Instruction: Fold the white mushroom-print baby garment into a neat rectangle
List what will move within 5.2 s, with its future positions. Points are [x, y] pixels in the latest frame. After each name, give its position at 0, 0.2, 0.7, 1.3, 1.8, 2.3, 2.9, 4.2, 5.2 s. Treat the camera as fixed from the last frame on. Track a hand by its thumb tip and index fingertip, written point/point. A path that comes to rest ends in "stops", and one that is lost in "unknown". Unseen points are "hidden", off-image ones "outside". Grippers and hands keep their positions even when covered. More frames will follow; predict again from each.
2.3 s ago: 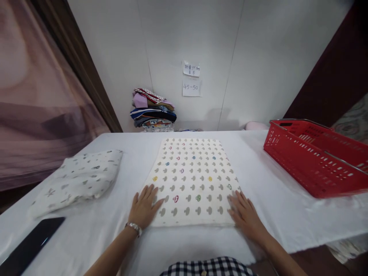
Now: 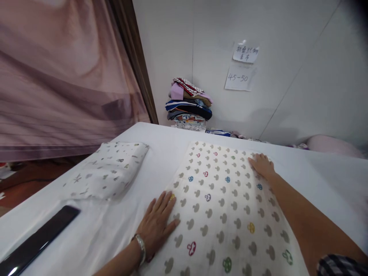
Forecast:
white mushroom-print baby garment: [223, 195] [223, 196] [225, 196] [223, 196] [224, 198] [226, 210] [227, 237] [223, 238] [226, 234]
left hand: [175, 220]/[175, 199] [176, 207]/[176, 191] [203, 148]/[196, 142] [198, 156]/[193, 149] [187, 190]/[184, 174] [159, 232]/[160, 207] [136, 259]/[139, 247] [142, 256]/[144, 261] [145, 246]/[144, 252]
right hand: [250, 159]/[254, 156] [246, 160]/[249, 155] [243, 161]/[245, 157] [247, 170]/[249, 163] [261, 202]/[262, 190] outside/[279, 253] outside [151, 269]/[149, 261] outside/[144, 269]

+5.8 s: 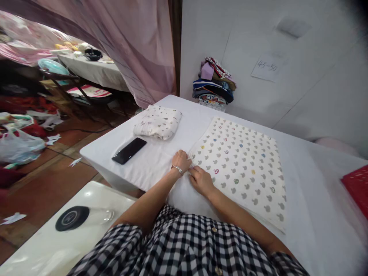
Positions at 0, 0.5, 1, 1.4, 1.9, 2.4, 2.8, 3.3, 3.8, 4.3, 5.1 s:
left hand: [188, 160]/[187, 159] [189, 162]/[192, 161] [190, 164]/[192, 162] [189, 163]/[190, 162] [199, 140]/[197, 143] [200, 141]/[200, 140] [200, 141]/[201, 141] [205, 141]/[204, 142] [205, 139]/[205, 141] [204, 138]/[204, 137] [205, 139]/[204, 137]
right hand: [190, 176]/[187, 172] [202, 157]/[199, 157] [200, 144]/[201, 143] [202, 144]/[203, 144] [205, 140]/[205, 142] unknown

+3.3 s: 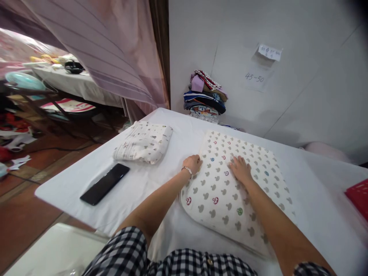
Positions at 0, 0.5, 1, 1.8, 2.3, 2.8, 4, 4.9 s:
left hand: [201, 161]/[199, 161] [201, 158]/[201, 159] [199, 157]/[199, 155] [200, 157]/[200, 155] [200, 157]/[199, 155] [202, 157]/[203, 155] [200, 156]/[197, 152] [197, 157]/[197, 155]

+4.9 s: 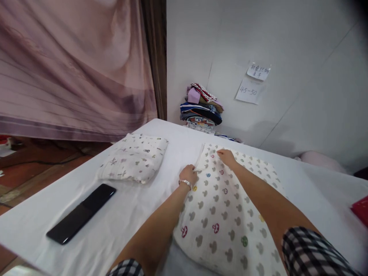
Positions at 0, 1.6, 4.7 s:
white mushroom-print baby garment: [236, 198] [232, 193] [243, 204]
left hand: [195, 172]/[195, 170] [195, 174]/[196, 167] [191, 201]/[182, 187]
right hand: [218, 153]/[216, 154] [202, 140]/[204, 140] outside/[324, 272]

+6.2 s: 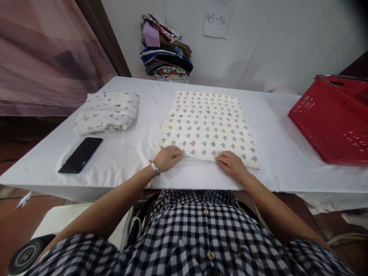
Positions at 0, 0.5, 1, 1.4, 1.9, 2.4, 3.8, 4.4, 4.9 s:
left hand: [182, 155]/[185, 156] [180, 158]/[183, 158] [181, 155]/[185, 155] [183, 156]/[187, 159] [190, 159]/[190, 159] [190, 159]/[191, 160] [190, 155]/[190, 156] [198, 158]/[198, 158] [198, 155]/[196, 157]
right hand: [218, 161]/[215, 161] [219, 164]/[215, 162] [220, 162]/[215, 161] [218, 160]/[214, 159] [215, 162]/[212, 160] [210, 161]/[208, 161] [209, 158]/[207, 159] [209, 157]/[207, 156] [208, 160]/[205, 160]

